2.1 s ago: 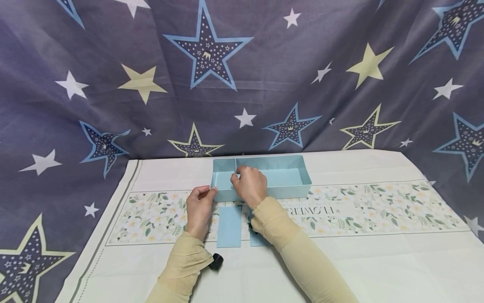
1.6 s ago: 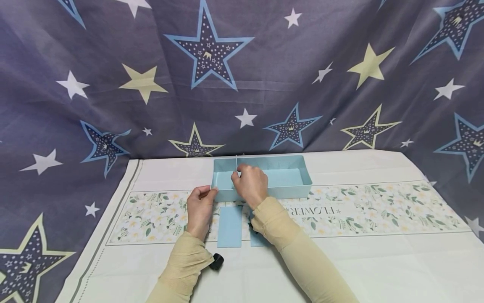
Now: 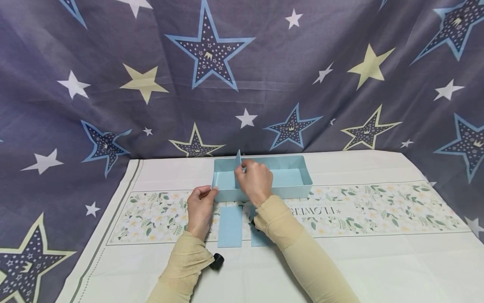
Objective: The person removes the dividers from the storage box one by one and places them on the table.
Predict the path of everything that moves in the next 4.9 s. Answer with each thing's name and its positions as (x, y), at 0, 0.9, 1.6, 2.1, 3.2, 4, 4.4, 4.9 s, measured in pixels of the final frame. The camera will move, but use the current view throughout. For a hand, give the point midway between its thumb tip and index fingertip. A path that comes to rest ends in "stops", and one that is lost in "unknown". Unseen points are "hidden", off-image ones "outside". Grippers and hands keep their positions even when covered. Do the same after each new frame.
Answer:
light blue plastic divider: (238, 167) (238, 164) (239, 165) (245, 167) (253, 178) (264, 182) (268, 184) (273, 191)
right hand: (235, 165) (237, 160) (239, 162) (244, 166) (253, 174) (264, 178) (268, 182) (275, 187)

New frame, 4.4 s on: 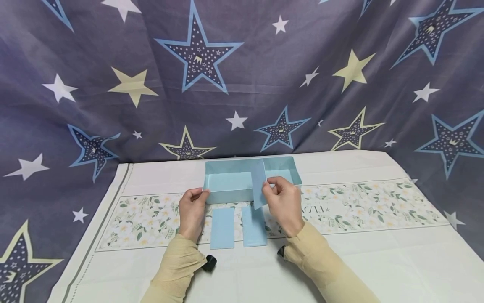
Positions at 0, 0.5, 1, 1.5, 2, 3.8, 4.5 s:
light blue plastic divider: (259, 184) (264, 191) (272, 198) (275, 205) (275, 212) (280, 222) (281, 224)
right hand: (259, 182) (265, 187) (272, 195) (277, 202) (277, 209) (284, 220) (287, 224)

